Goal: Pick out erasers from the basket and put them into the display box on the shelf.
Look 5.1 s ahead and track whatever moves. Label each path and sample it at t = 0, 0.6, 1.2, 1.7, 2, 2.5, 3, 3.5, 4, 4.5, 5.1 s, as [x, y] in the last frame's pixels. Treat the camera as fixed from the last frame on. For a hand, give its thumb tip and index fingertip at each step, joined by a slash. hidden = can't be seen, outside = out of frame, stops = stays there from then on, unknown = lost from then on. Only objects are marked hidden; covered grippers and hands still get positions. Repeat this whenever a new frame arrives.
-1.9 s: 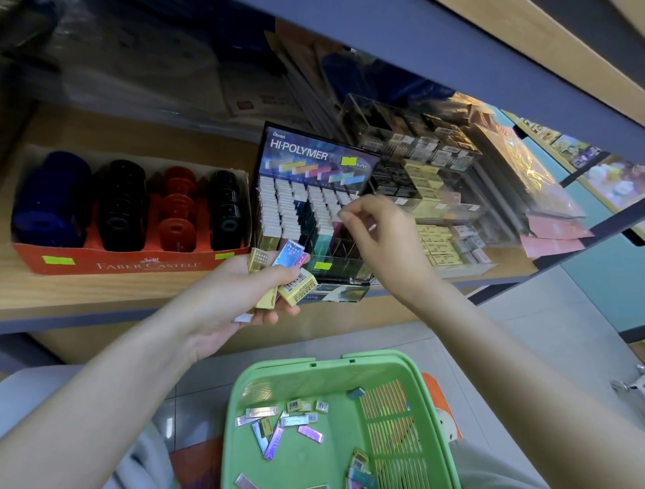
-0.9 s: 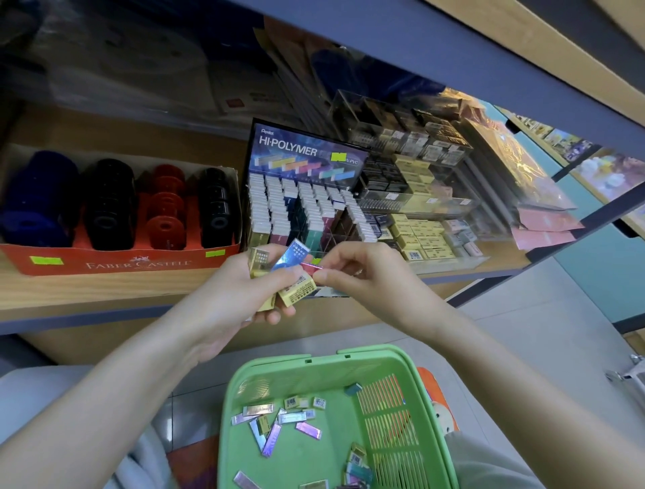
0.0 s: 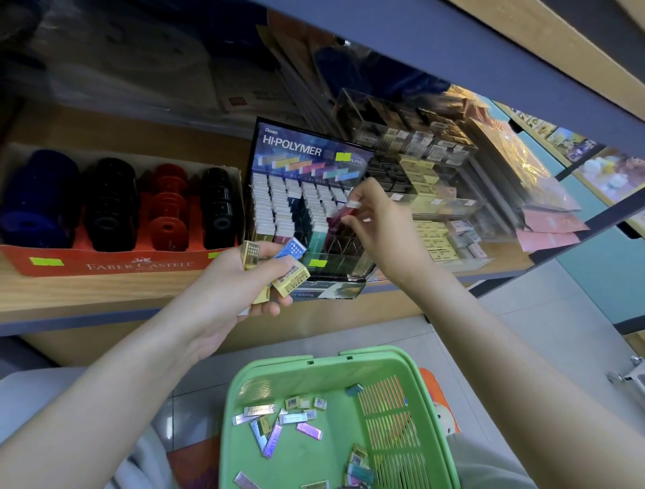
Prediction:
pink slim eraser: [341, 217] [338, 220] [332, 230] [332, 230] hidden hidden hidden hidden hidden hidden hidden
blue slim eraser: [291, 250] [294, 252] [297, 266] [308, 268] [342, 204] [308, 181] [295, 189] [301, 187] [297, 204] [296, 207] [295, 212]
small yellow eraser: [291, 279] [291, 280] [295, 296] [294, 291] [287, 269] [255, 245] [247, 232] [249, 233] [253, 227] [282, 224] [437, 243]
small yellow eraser: [262, 294] [262, 293] [266, 302] [262, 285] [251, 283] [223, 269] [227, 264] [227, 265] [223, 256] [236, 237] hidden
gold slim eraser: [250, 257] [250, 256] [257, 262] [251, 256] [237, 254] [205, 237] [205, 230] [207, 232] [203, 231] [222, 227] [346, 263]
left hand: [294, 256]/[302, 257] [296, 258]/[304, 256] [306, 275]/[313, 274] [301, 266]/[306, 268] [291, 262]/[299, 253] [258, 231]/[265, 228] [253, 226]/[258, 228] [257, 228]/[260, 229] [256, 228]/[259, 222] [278, 225]/[279, 217] [375, 273]/[363, 263]
right hand: [345, 216]/[353, 203] [348, 211]/[350, 208] [305, 254]/[308, 263] [313, 282]/[317, 280] [329, 210]/[342, 204] [318, 163]/[317, 163] [295, 180]/[296, 168] [303, 173]/[303, 165] [294, 203]/[294, 193] [304, 189]/[290, 178] [436, 243]/[439, 235]

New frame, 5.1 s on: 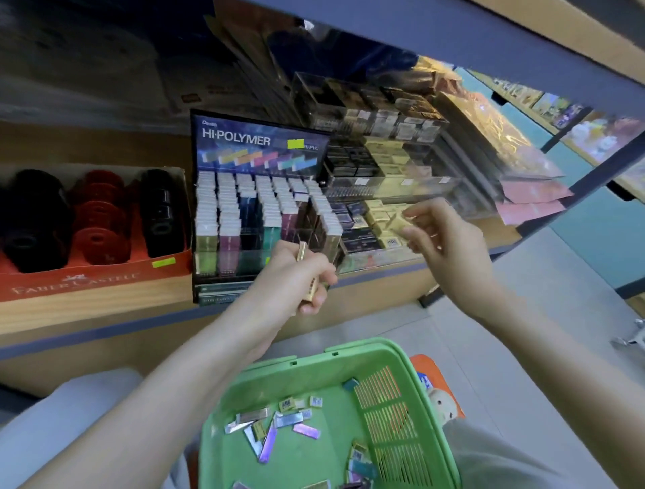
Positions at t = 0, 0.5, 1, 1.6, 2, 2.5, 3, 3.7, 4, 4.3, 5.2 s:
small yellow eraser: [401, 226] [408, 232] [436, 223] [431, 220] [429, 220] hidden hidden hidden hidden hidden hidden
small yellow eraser: hidden hidden [360, 297] [372, 301] [356, 303] [358, 287] [411, 265] [434, 225] [433, 225] [422, 230] hidden
gold slim eraser: [301, 257] [338, 279] [335, 288] [347, 290] [327, 295] [322, 279] [330, 267] [360, 273] [363, 275] [364, 284] [350, 223]
left hand: [333, 265]/[321, 256] [371, 279]/[376, 262] [377, 285]/[382, 276] [384, 282]/[397, 280] [367, 295]/[377, 295] [361, 276]/[371, 274] [348, 264]/[346, 278] [369, 260]/[379, 267] [370, 261]/[376, 264] [375, 276]/[383, 266] [237, 250]/[242, 227]
right hand: [401, 226]/[402, 217] [404, 233]/[403, 221] [436, 218]/[433, 207] [432, 217]/[425, 210] [432, 217]/[423, 212] [365, 296]/[366, 308] [411, 273]/[417, 271] [435, 229]/[428, 220] [439, 226]/[428, 214] [438, 223]/[428, 216] [353, 210]/[361, 208]

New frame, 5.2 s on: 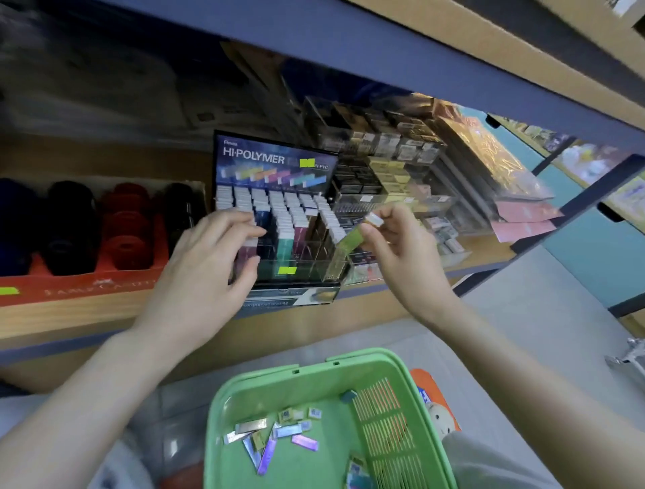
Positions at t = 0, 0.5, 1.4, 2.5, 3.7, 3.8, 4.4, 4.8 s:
gold slim eraser: [355, 237] [325, 230] [316, 225] [307, 226] stops
small yellow eraser: hidden hidden hidden hidden [322, 433] [320, 433] [292, 453] [284, 455]
small yellow eraser: hidden hidden hidden hidden [261, 434] [260, 436] [264, 425] [275, 435]
pink slim eraser: [267, 455] [267, 455] [267, 455] [267, 455] [267, 455] [267, 455] [279, 461] [276, 463]
left hand: [253, 259]/[258, 238] [249, 260]/[254, 233] [250, 260]/[254, 234] [244, 397]/[247, 365] [272, 432]/[258, 411] [270, 435]/[253, 410] [275, 438]/[264, 443] [277, 428]/[279, 435]
right hand: [361, 225]/[368, 224] [324, 214]/[330, 208] [315, 205]/[310, 202] [299, 452]/[297, 424] [320, 443]/[319, 426] [318, 448]/[318, 425] [290, 460]/[290, 428] [283, 461]/[284, 433]

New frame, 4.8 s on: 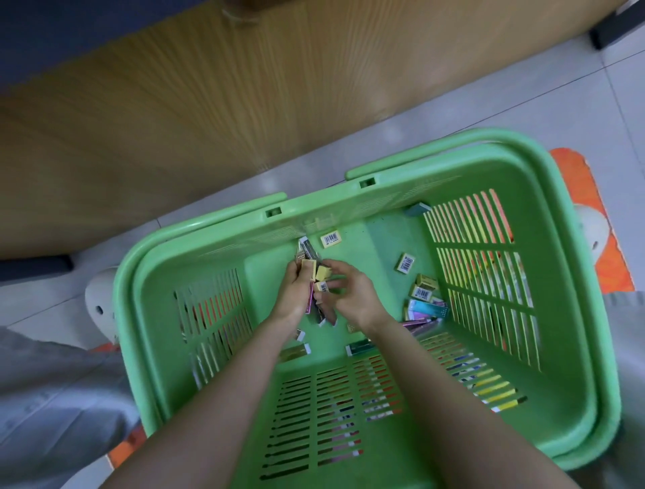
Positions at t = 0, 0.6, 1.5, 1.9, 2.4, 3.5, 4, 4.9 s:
small yellow eraser: [322, 273] [303, 280] hidden hidden hidden hidden hidden hidden
small yellow eraser: [321, 287] [329, 278] [342, 350] hidden hidden hidden hidden hidden
small yellow eraser: [307, 267] [293, 269] hidden hidden hidden hidden hidden hidden
pink slim eraser: [310, 297] [300, 301] [217, 401] hidden hidden hidden hidden hidden
left hand: [307, 260]/[315, 264] [296, 248]/[333, 260] unknown
right hand: [319, 295]/[321, 262] [310, 287]/[299, 237] unknown

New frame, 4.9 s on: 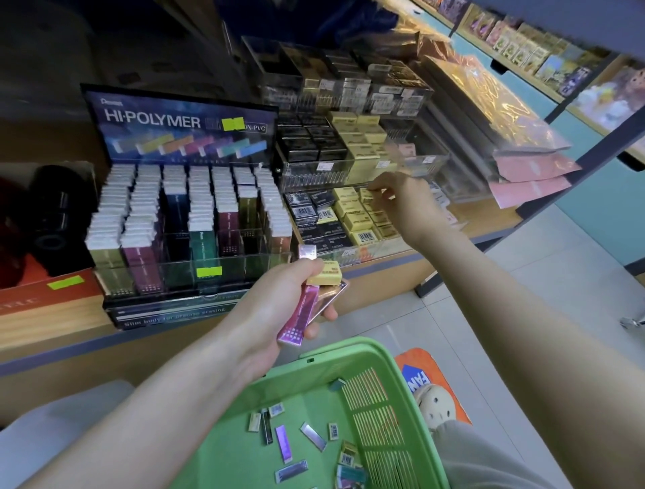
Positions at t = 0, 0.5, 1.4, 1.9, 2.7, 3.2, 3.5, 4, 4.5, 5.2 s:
small yellow eraser: [324, 273] [344, 269] [386, 200] [386, 201] [393, 200] hidden hidden hidden hidden hidden
pink slim eraser: [299, 316] [300, 324] [308, 328] [324, 296] [279, 293] [167, 272] [143, 264] [146, 264] [125, 236] [114, 218]
bronze slim eraser: [328, 299] [330, 301] [336, 304] [353, 283] [328, 276] [260, 193] [253, 223] hidden hidden hidden
rose-gold slim eraser: [307, 255] [314, 263] [332, 267] [332, 264] [296, 260] [190, 243] [171, 230] [182, 245] [212, 218] [251, 188]
left hand: [319, 261]/[335, 279] [341, 268]/[342, 276] [346, 278]/[356, 282] [355, 290]/[355, 287] [301, 273]/[317, 270] [191, 245]/[202, 245] [168, 236]/[187, 243] [176, 242]/[191, 235] [166, 229]/[179, 227] [123, 211]/[126, 207]
right hand: [382, 198]/[370, 188] [381, 186]/[375, 188] [390, 195]/[395, 198] [378, 206]/[375, 202] [343, 257]/[345, 267] [275, 178]/[271, 178] [253, 196]/[244, 193] [190, 207]/[196, 224] [232, 206]/[223, 199] [251, 171]/[257, 174]

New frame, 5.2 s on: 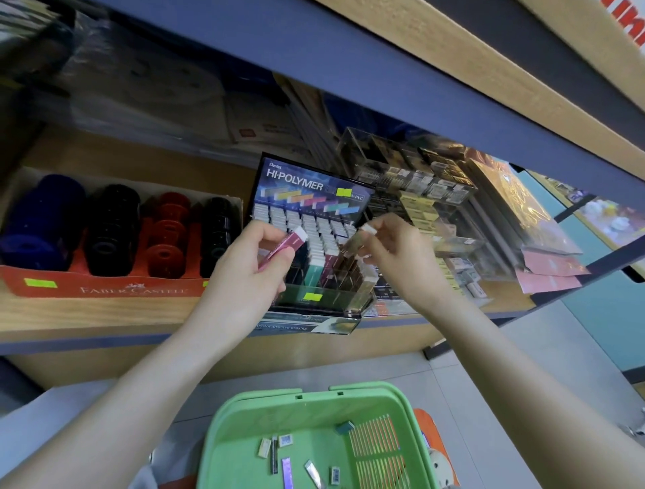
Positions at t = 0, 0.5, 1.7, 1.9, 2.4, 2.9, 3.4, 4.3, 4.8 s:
pink slim eraser: [283, 248] [282, 249] [344, 255] [339, 257] [335, 255] [338, 259] [327, 265] [318, 253] hidden
rose-gold slim eraser: [356, 242] [347, 255] hidden hidden hidden hidden hidden hidden hidden
left hand: [289, 244]/[293, 242] [291, 244]/[288, 237] [277, 277]/[283, 257] [277, 279]/[283, 257] [276, 280]/[282, 258] [276, 280]/[283, 258] [275, 280]/[283, 256] [234, 420]/[236, 378] [237, 417]/[237, 387]
right hand: [361, 230]/[363, 233] [351, 240]/[351, 235] [357, 247]/[356, 245] [343, 244]/[342, 238] [348, 239]/[344, 234] [350, 250]/[352, 249] [334, 260]/[330, 246] outside/[262, 487] outside

